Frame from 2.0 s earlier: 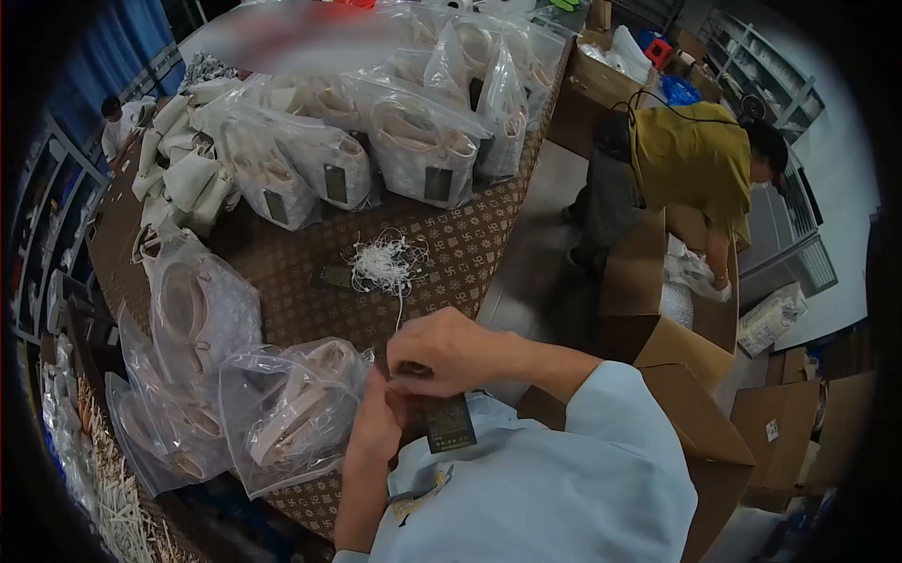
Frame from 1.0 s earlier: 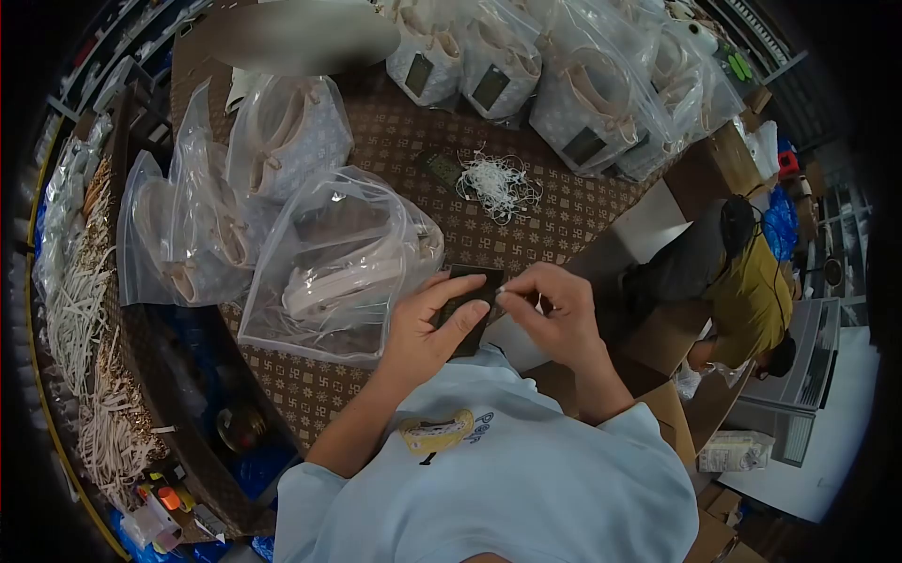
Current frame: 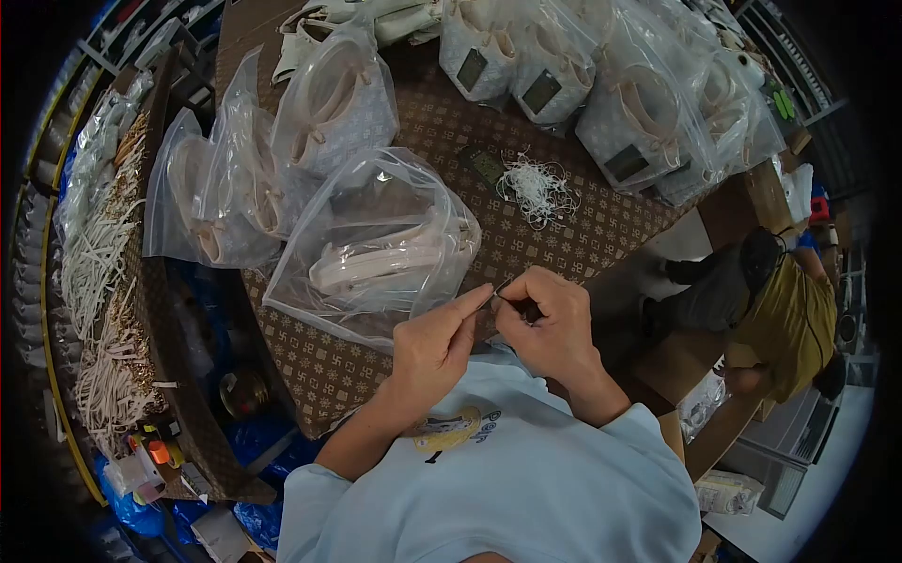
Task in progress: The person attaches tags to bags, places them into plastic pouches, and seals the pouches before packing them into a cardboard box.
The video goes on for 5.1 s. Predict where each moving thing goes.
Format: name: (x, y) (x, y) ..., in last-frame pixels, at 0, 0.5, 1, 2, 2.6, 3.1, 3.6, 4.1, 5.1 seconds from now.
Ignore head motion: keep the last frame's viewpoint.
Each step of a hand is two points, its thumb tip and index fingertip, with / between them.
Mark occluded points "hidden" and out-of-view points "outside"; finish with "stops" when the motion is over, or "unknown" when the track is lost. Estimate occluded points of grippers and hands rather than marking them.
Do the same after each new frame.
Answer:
handbag in clear plastic pouch: (378, 253) (378, 253) (378, 253) (378, 253) (383, 233) (387, 248) (388, 243) (371, 241) (372, 258)
dark green hang tag: (486, 312) (486, 327) (497, 322) hidden (458, 301) hidden hidden hidden (422, 312)
white tag string: (498, 291) (498, 309) (502, 297) (460, 351) hidden hidden hidden (414, 271) (435, 282)
left hand: (475, 316)/(485, 285) (467, 330)/(488, 303) (481, 328)/(495, 294) (439, 347)/(442, 341) (434, 265)/(427, 241) (431, 270)/(432, 251) (425, 263)/(424, 251) (409, 278)/(409, 281) (417, 308)/(425, 321)
right hand: (502, 301)/(509, 297) (501, 316)/(509, 317) (505, 305)/(512, 299) (463, 365)/(466, 347) (472, 243)/(471, 239) (449, 246)/(448, 238) (450, 299)/(437, 286) (426, 274)/(416, 260) (446, 282)/(441, 275)

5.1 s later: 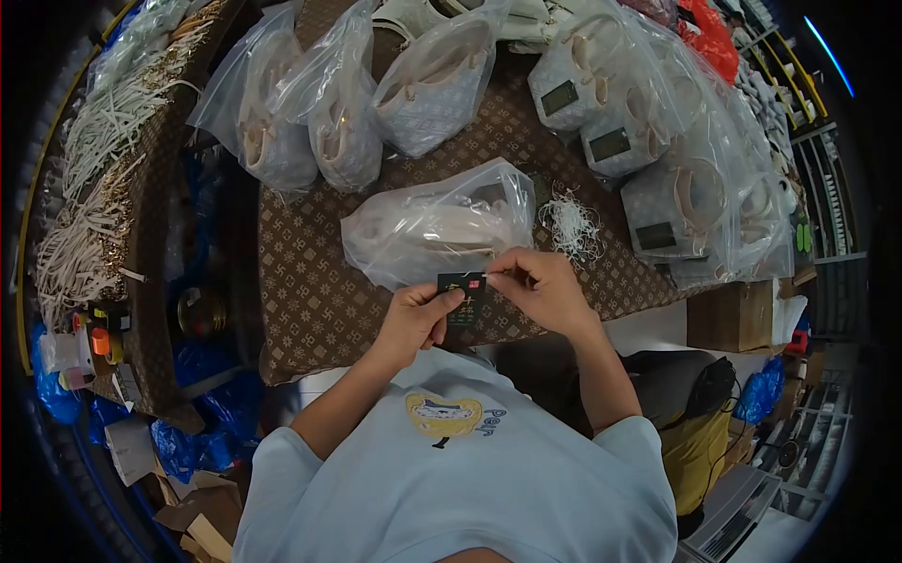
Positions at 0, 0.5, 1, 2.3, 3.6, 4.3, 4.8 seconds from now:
handbag in clear plastic pouch: (440, 228) (440, 228) (440, 228) (440, 228) (410, 241) (458, 220) (456, 222)
dark green hang tag: (461, 297) (489, 334) (494, 324) hidden hidden hidden hidden
white tag string: (488, 273) (493, 288) (495, 292) (484, 285) hidden hidden hidden
left hand: (459, 292)/(459, 307) (461, 281)/(475, 307) (479, 292)/(484, 294) (473, 283)/(461, 270) (432, 331)/(448, 322) (441, 313)/(450, 289) (388, 277)/(400, 266)
right hand: (498, 277)/(497, 269) (502, 292)/(504, 285) (509, 302)/(509, 292) (496, 289)/(498, 282) (496, 281)/(503, 272) (589, 217)/(588, 215) (646, 254)/(648, 240)

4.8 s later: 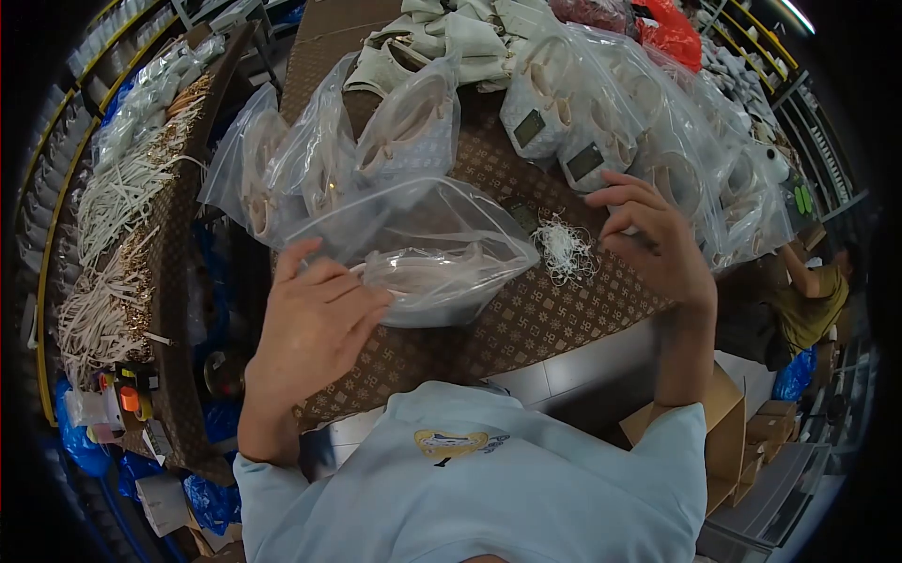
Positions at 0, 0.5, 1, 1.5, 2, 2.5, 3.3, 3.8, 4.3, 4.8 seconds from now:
handbag in clear plastic pouch: (423, 260) (431, 263) (430, 265) (426, 283) (385, 274) (405, 275) (401, 286) (425, 287) (575, 163) (488, 83)
dark green hang tag: hidden hidden hidden hidden hidden hidden hidden hidden (541, 230) (477, 121)
left hand: (373, 312)/(380, 302) (382, 321)/(389, 313) (338, 300)/(337, 258) (280, 269)/(273, 263) (531, 285)/(541, 239) (539, 253)/(544, 246) (270, 267)/(265, 264) (345, 338)/(327, 296) (420, 292)/(418, 271) (419, 179)/(405, 136)
right hand: (607, 256)/(604, 242) (540, 295)/(540, 276) (565, 268)/(570, 240) (570, 259)/(579, 255) (562, 262)/(571, 256) (566, 259)/(576, 255) (557, 261)/(569, 258) (519, 320)/(527, 241) (578, 220)/(590, 213) (491, 109)/(513, 109)

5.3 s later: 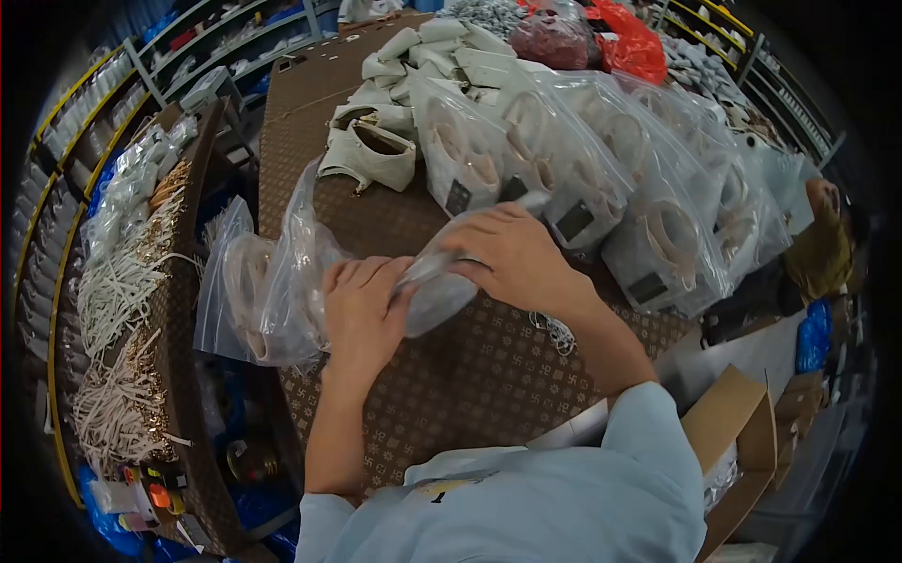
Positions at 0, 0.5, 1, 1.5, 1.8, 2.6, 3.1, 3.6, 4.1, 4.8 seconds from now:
handbag in clear plastic pouch: (437, 289) (415, 399) (390, 422) (395, 413) (391, 401) (367, 418) (374, 407) (369, 398) (383, 405) (393, 364)
left hand: (408, 285)/(406, 264) (341, 363)/(348, 351) (388, 460)/(394, 453) (334, 444)/(359, 430) (384, 480)/(397, 480) (345, 461)/(341, 451) (370, 409)/(362, 388) (405, 434)/(396, 428) (416, 455)/(397, 430) (526, 439)/(528, 425)
right hand: (460, 271)/(452, 244) (425, 380)/(434, 368) (379, 459)/(380, 434) (346, 447)/(351, 437) (400, 338)/(419, 329) (372, 459)/(372, 450) (348, 420)/(337, 399) (434, 398)/(431, 371) (613, 332)/(618, 332) (593, 311)/(593, 316)

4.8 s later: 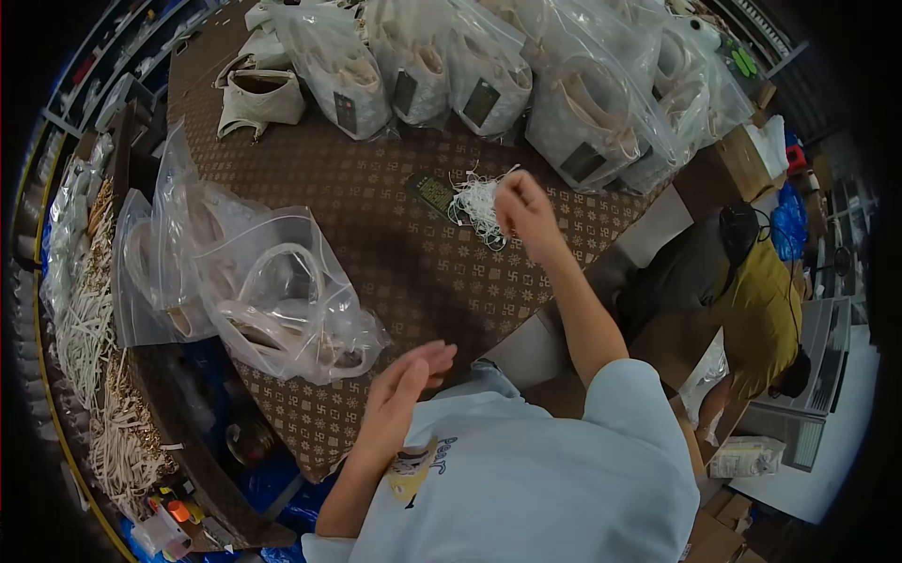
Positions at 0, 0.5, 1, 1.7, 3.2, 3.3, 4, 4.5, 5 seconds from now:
dark green hang tag: (433, 193) (433, 193) (427, 184) (422, 366) (383, 400) (390, 401) (349, 404) (359, 408) (371, 441)
white tag string: (505, 175) (450, 325) (388, 353) hidden (416, 380) (422, 380) (345, 382) (361, 370) (376, 397)
left hand: (428, 362)/(438, 342) (405, 317)/(413, 294) (421, 358)/(426, 341) (387, 335)/(445, 322) (411, 397)/(402, 370) (415, 395)/(407, 371) (356, 399)/(342, 373) (373, 407)/(342, 364) (370, 409)/(366, 392)
right hand: (499, 191)/(501, 197) (475, 310)/(468, 307) (427, 200)/(446, 180) (444, 348)/(428, 334) (423, 400)/(427, 394) (429, 395)/(432, 392) (353, 387)/(353, 381) (366, 374)/(369, 361) (381, 403)/(386, 391)

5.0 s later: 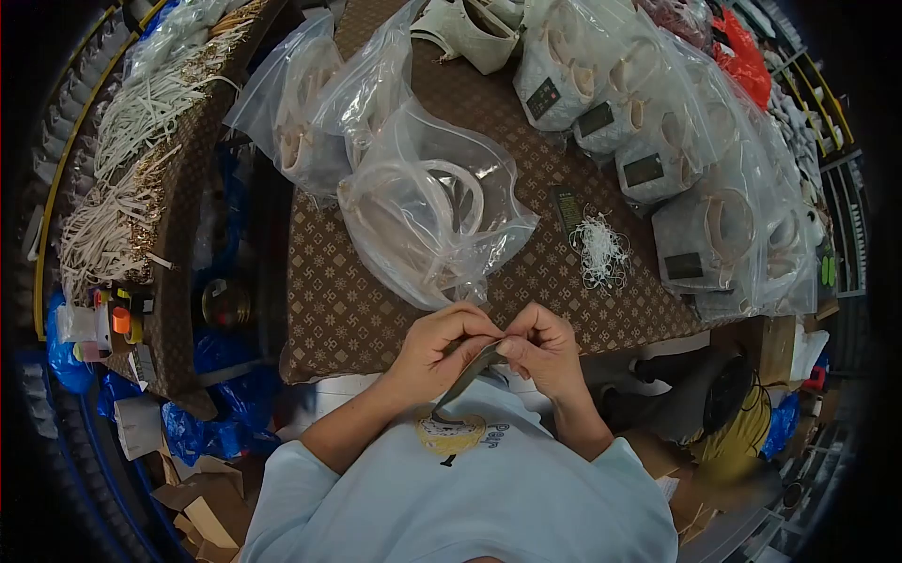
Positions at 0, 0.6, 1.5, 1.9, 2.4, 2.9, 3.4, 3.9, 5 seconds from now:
handbag in clear plastic pouch: (434, 211) (428, 205) (424, 225) (422, 232) (422, 222) stops
dark green hang tag: (468, 376) (478, 324) hidden hidden (428, 330) (446, 317) (408, 340) hidden (418, 335)
white tag string: (500, 339) (471, 322) (419, 290) (403, 279) (400, 286) (430, 293) (433, 300) stops
left hand: (490, 346)/(498, 329) (434, 246)/(442, 228) (421, 270)/(433, 255) (384, 291)/(382, 281) (394, 295)/(390, 290) (442, 326)/(430, 318) (391, 314)/(411, 305) (427, 313)/(423, 298) (421, 309)/(424, 300)
right hand: (503, 346)/(507, 339) (526, 237)/(507, 241) (450, 266)/(441, 253) (436, 329)/(427, 288) (412, 295)/(399, 277) (433, 295)/(435, 287) (437, 306)/(437, 299) stops

